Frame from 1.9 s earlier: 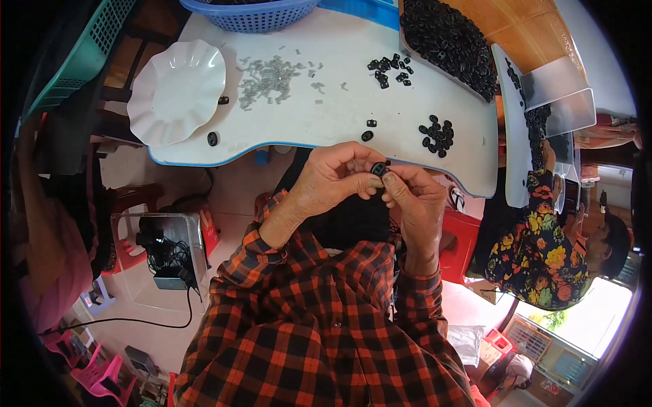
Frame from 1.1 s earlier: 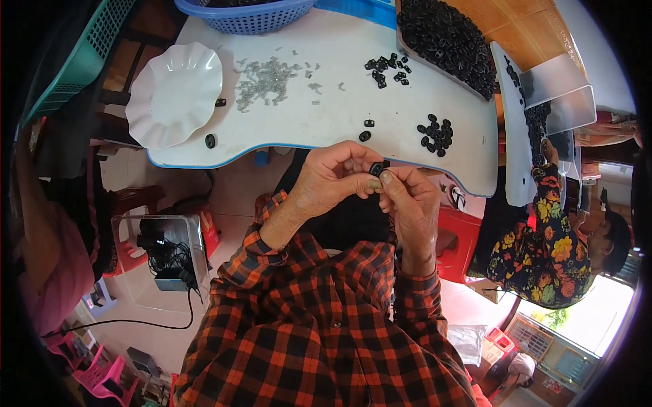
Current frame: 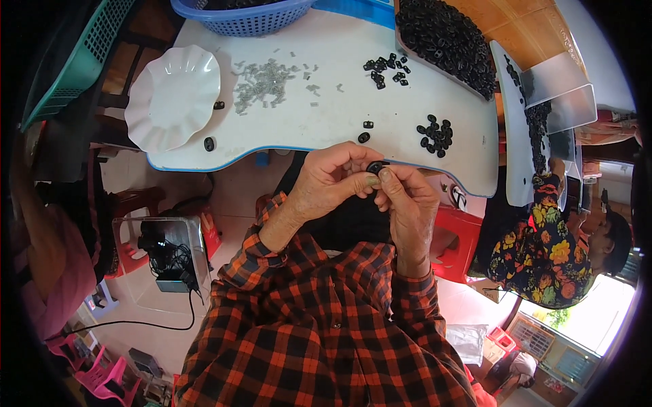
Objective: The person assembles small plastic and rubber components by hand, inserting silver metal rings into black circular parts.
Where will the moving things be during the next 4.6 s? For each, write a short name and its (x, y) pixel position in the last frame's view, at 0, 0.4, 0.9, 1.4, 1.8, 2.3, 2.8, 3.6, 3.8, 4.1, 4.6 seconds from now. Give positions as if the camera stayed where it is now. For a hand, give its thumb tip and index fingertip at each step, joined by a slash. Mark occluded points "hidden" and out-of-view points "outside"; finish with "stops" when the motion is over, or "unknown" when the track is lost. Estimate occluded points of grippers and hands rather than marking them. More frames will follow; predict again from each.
left hand: (374, 178)/(379, 160) (365, 169)/(370, 150) (367, 169)/(371, 152) (366, 170)/(373, 154) (367, 170)/(373, 152) (368, 172)/(375, 154) (370, 174)/(377, 158) (374, 180)/(378, 161) (373, 183)/(377, 161) (372, 185)/(376, 167) (370, 187)/(373, 170)
right hand: (389, 173)/(382, 173) (390, 176)/(383, 175) (395, 176)/(386, 168) (389, 178)/(392, 164) (388, 177)/(389, 165) (386, 177)/(389, 163) (386, 176)/(387, 166) (389, 179)/(389, 170) (388, 180)/(388, 170) (385, 180)/(384, 174) (382, 182)/(382, 175)

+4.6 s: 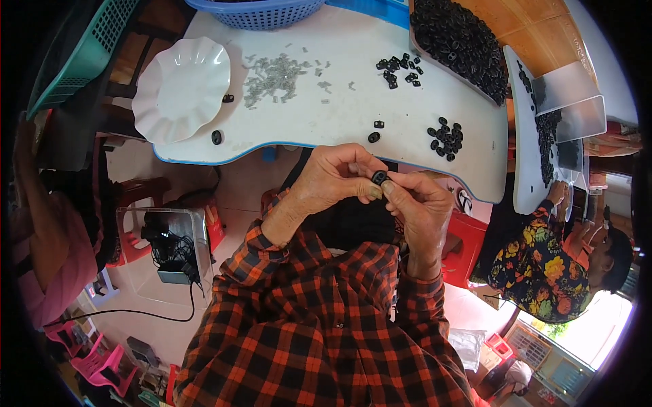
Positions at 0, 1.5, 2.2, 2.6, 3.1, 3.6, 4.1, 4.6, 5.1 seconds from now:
black oval plastic shell: (379, 178) (384, 182) (385, 192) (393, 193) (353, 106) hidden hidden hidden hidden
black plastic insert with holes: (379, 124) (379, 124) (379, 124) (379, 124) (379, 124) (379, 124) (383, 143) (387, 162) (391, 182)
left hand: (378, 188)/(382, 171) (380, 192)/(386, 175) (382, 200)/(387, 188) (390, 205)/(396, 188) (357, 118)/(357, 101) (320, 25)/(310, 15) (375, 124)/(373, 117) (383, 118)/(378, 112) (392, 174)/(391, 174)
right hand: (391, 184)/(390, 177) (391, 186)/(393, 184) (390, 196)/(397, 194) (393, 198)/(403, 199) (392, 192)/(385, 190) (393, 194)/(389, 193) (384, 199)/(382, 198) (388, 191)/(388, 189) (397, 181)/(397, 174)

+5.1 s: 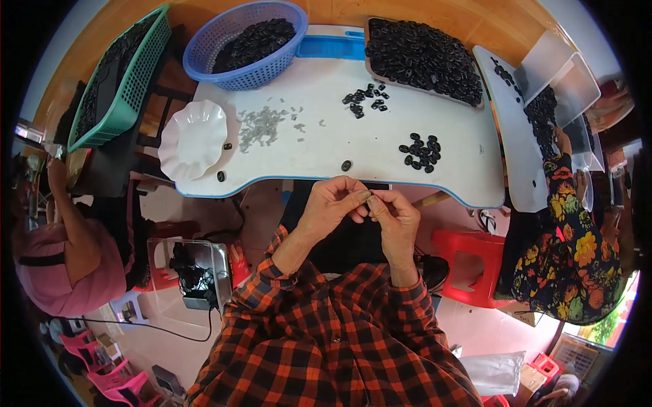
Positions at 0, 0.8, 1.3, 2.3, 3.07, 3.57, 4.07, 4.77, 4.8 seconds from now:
black plastic insert with holes: (369, 201) (360, 180) (361, 174) (365, 169) (375, 166) (368, 164) (364, 170) stops
left hand: (364, 192)/(366, 193) (319, 133)/(322, 126) (315, 133)/(316, 128) (323, 134)/(323, 131) (365, 178)/(370, 176) (358, 172)/(363, 173) (346, 164)/(356, 170) stops
right hand: (372, 199)/(372, 193) (364, 178)/(361, 180) (363, 173)/(363, 176) (368, 170)/(367, 170) (376, 169)/(378, 167) (371, 168)/(372, 165) (367, 174)/(367, 165) stops

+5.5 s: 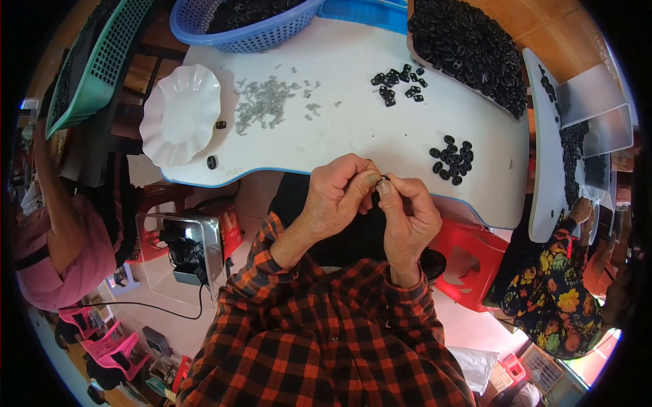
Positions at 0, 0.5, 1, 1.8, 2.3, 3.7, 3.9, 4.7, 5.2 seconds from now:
black plastic insert with holes: (384, 178) (390, 177) (389, 181) (401, 187) (426, 188) (423, 187) (419, 186) (403, 188) (402, 189)
black oval plastic shell: (368, 163) (368, 163) (368, 163) (368, 163) (368, 163) (368, 163) (370, 165) (379, 179) (381, 181)
left hand: (373, 174)/(375, 179) (376, 174)/(383, 176) (377, 173)/(382, 177) (396, 181)/(394, 189) (421, 178)/(418, 178) (362, 178)/(367, 153) (363, 174)/(371, 154) (374, 183)/(386, 166) (372, 185)/(387, 165)
right hand: (386, 185)/(390, 179) (398, 186)/(397, 173) (397, 191)/(404, 177) (403, 192)/(405, 188) (427, 194)/(428, 188) (424, 191)/(425, 188) (420, 192)/(421, 189) (404, 193)/(405, 186) (402, 196)/(404, 188)

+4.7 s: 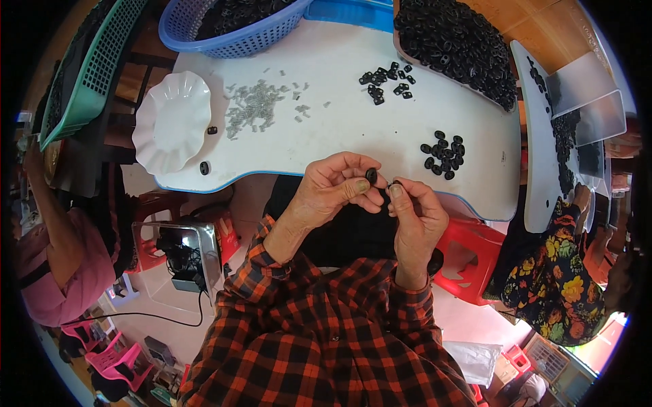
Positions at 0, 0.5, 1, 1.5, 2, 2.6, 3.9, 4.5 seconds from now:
right hand: (397, 189)/(397, 183) (394, 192)/(397, 184) (394, 187)/(397, 181) (397, 178)/(398, 172) (392, 178)/(393, 171) (384, 187)/(388, 178) (380, 183)/(380, 177) (380, 187)/(379, 181)

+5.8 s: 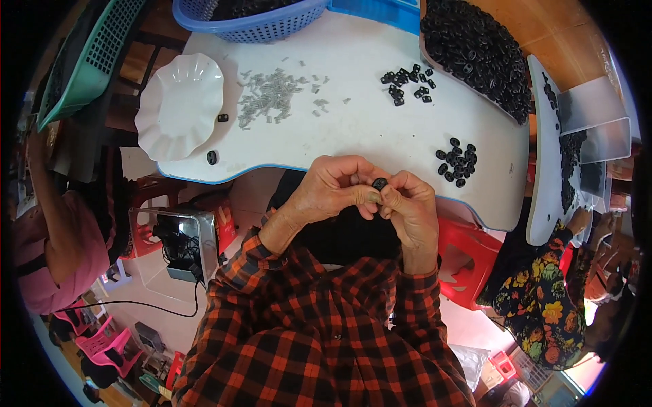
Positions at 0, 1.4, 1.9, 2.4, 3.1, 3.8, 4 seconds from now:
left hand: (376, 195)/(382, 183) (301, 99)/(302, 91) (305, 118)/(306, 112) (312, 118)/(316, 111) (312, 116)/(318, 106) stops
right hand: (385, 189)/(385, 189) (387, 173)/(391, 175) stops

